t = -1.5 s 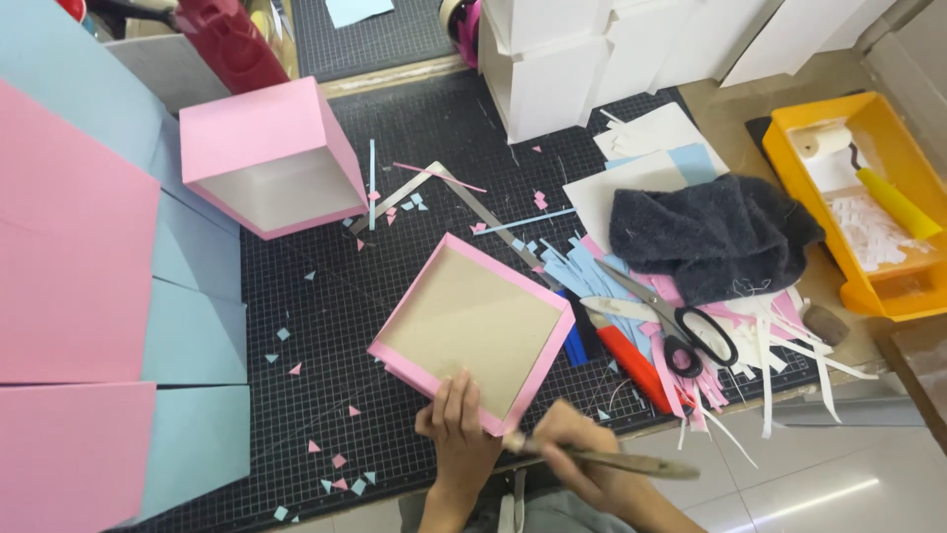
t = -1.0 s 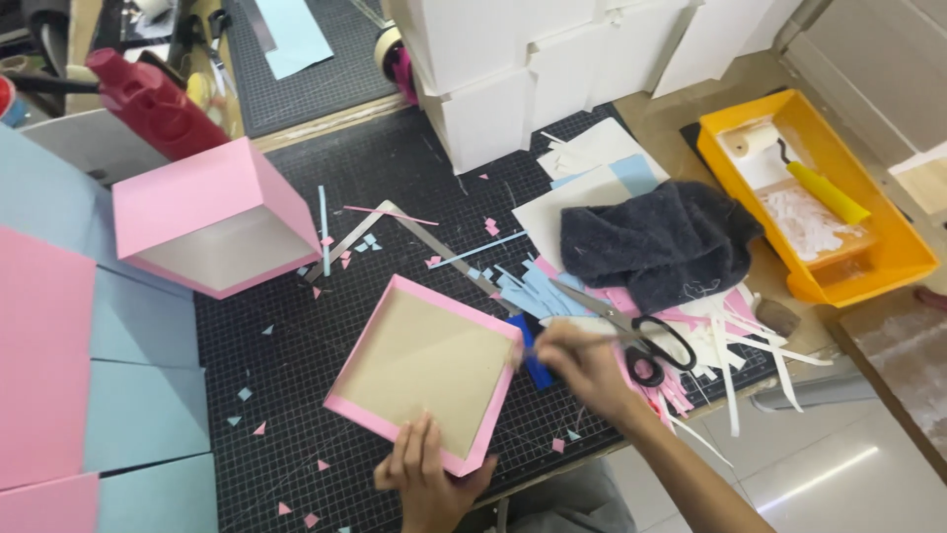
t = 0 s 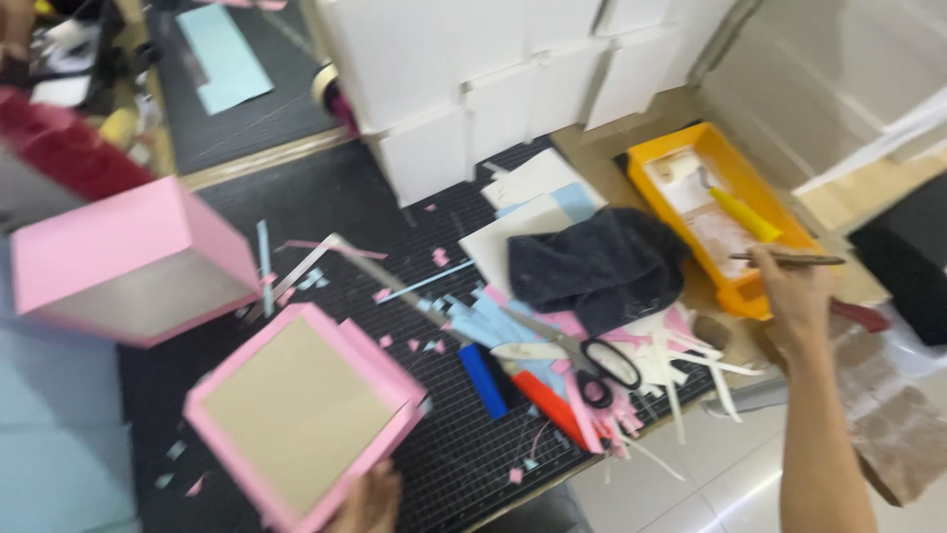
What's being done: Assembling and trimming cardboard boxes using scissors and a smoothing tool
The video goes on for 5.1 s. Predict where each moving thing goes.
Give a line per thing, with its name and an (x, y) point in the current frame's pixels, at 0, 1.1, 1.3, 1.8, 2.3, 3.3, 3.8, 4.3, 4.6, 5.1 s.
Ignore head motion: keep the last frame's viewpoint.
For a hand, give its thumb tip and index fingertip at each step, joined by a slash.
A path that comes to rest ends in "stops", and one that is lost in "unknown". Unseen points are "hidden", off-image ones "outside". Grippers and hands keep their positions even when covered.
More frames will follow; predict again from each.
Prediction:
pink-edged box with brown cardboard base: (300, 417) (351, 408) (349, 406) (346, 405) (347, 406) (357, 404) (357, 403) (351, 405) (348, 404) (319, 435)
wooden glue brush: (786, 258) (474, 457) (473, 427) (495, 353) (505, 346) (503, 484) (483, 507) (516, 355) (530, 309) (782, 263)
left hand: (379, 499)/(384, 466) (418, 488)/(374, 460) (420, 492)/(374, 458) (420, 495)/(374, 460) (421, 495)/(374, 462) (435, 462)/(377, 462) (433, 460)/(374, 463) (432, 475)/(372, 462) (411, 493)/(375, 464) (429, 479)/(376, 456)
right hand: (750, 257)/(748, 271) (448, 445)/(447, 448) (450, 415)/(450, 416) (463, 363)/(464, 371) (476, 352)/(480, 369) (454, 468)/(446, 468) (446, 489)/(444, 489) (466, 365)/(466, 371) (491, 316)/(490, 320) (784, 312)/(748, 261)

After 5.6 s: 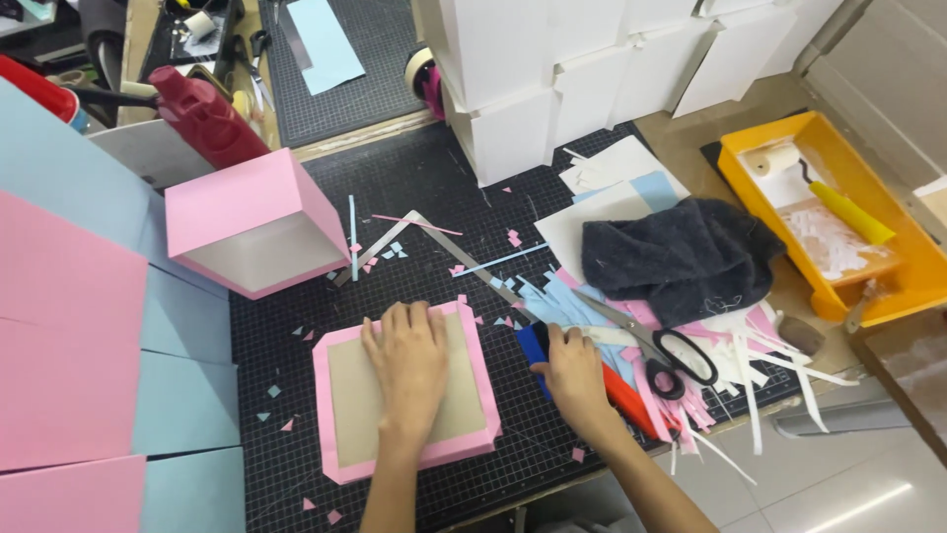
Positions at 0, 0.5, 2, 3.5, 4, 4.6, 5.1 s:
pink-edged box with brown cardboard base: (405, 389) (404, 403) (403, 410) (401, 409) (389, 412) stops
blue and black smoothing squeegee: (534, 349) (465, 307) (467, 365) (428, 325) (453, 330) (468, 378) (477, 406)
left hand: (435, 311)/(428, 308) (433, 319)/(429, 316) (423, 330)/(419, 308) (416, 330)/(362, 293) (378, 326)/(347, 302) (378, 328)/(352, 301) (385, 329)/(365, 300)
right hand: (533, 368)/(548, 327) (463, 322)/(466, 287) (475, 380)/(472, 344) (438, 332)/(424, 315) (462, 350)/(447, 318) (482, 401)/(468, 366) (503, 426)/(478, 405)

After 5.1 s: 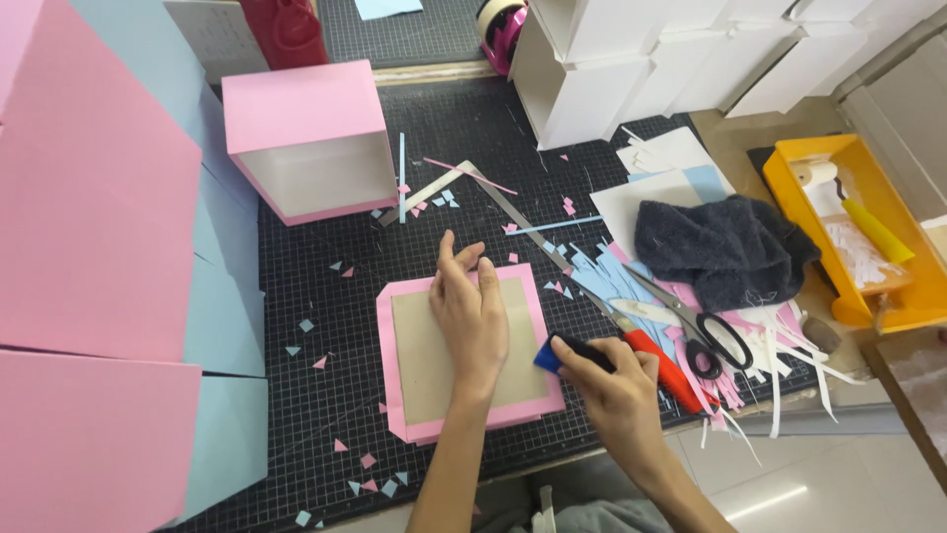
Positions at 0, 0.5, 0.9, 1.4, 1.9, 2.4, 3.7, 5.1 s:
blue and black smoothing squeegee: (562, 354) (543, 303) (534, 293) (529, 230) (523, 249) (528, 243) (596, 336) (596, 347)
right hand: (570, 379)/(552, 355) (562, 313)/(534, 308) (550, 292)/(524, 282) (532, 235)/(523, 240) (539, 238)/(523, 231) (542, 241)/(526, 239) (598, 359)/(589, 317) (583, 365)/(584, 336)

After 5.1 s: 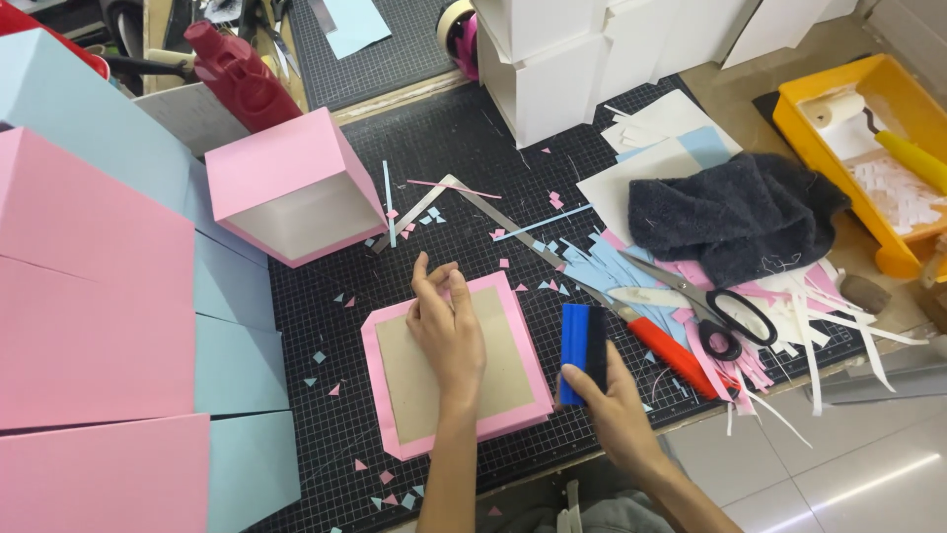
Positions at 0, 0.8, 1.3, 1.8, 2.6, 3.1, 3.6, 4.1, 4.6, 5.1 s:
blue and black smoothing squeegee: (583, 348) (554, 337) (537, 292) (510, 223) (516, 292) (497, 288) (527, 385) (512, 296) (496, 265) (519, 320)
right hand: (566, 369)/(574, 337) (543, 365)/(557, 320) (525, 319)/(543, 281) (497, 250)/(513, 212) (527, 298)/(500, 280) (499, 288)/(481, 265) (538, 393)/(512, 369) (526, 307)/(499, 292) (490, 251)/(486, 252) (530, 326)/(516, 294)

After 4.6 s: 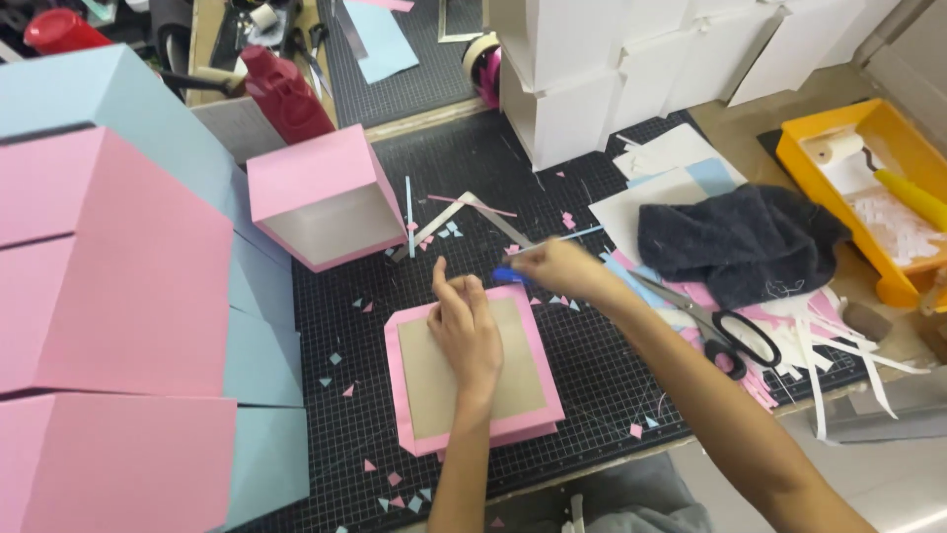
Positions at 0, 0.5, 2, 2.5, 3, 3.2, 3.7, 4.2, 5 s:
pink-edged box with brown cardboard base: (473, 369) (470, 364) (472, 358) (491, 391) (495, 399) stops
blue and black smoothing squeegee: (512, 272) (533, 324) (572, 445) (518, 349) (548, 295) (542, 300) (567, 394) (575, 436) (523, 292)
left hand: (470, 278)/(442, 258) (469, 277)/(446, 258) (476, 274)/(458, 257) (463, 399)/(438, 400) (510, 345)/(498, 321) (513, 318)/(502, 314) (514, 323)/(507, 316) (512, 325)/(505, 314) (549, 330)/(486, 283)
right hand: (507, 259)/(502, 261) (543, 330)/(530, 299) (576, 438)/(567, 436) (502, 306)/(543, 359) (552, 295)/(550, 283) (537, 312)/(533, 285) (568, 403)/(552, 363) (576, 444)/(555, 409) (522, 287)/(511, 277)

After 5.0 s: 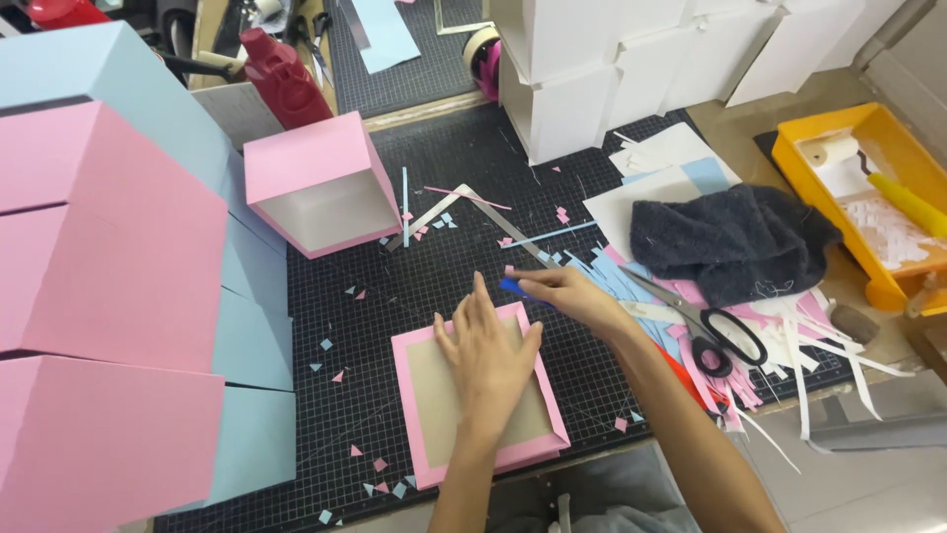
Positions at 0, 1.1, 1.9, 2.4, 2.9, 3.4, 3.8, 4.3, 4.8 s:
blue and black smoothing squeegee: (515, 286) (532, 313) (524, 394) (563, 413) (568, 429) (535, 270) (593, 385) (589, 390) (580, 388)
left hand: (539, 323)/(479, 275) (470, 308)/(436, 280) (465, 308)/(442, 279) (487, 309)/(475, 281) (496, 314)/(479, 283) (486, 327)/(457, 274) (491, 319)/(465, 276) stops
right hand: (514, 281)/(505, 271) (529, 327)/(522, 300) (532, 407)/(516, 377) (568, 421)/(551, 397) (582, 422)/(551, 420) (547, 283)/(532, 266) (582, 394)/(606, 361) (575, 401)/(586, 366) (568, 402)/(586, 360)

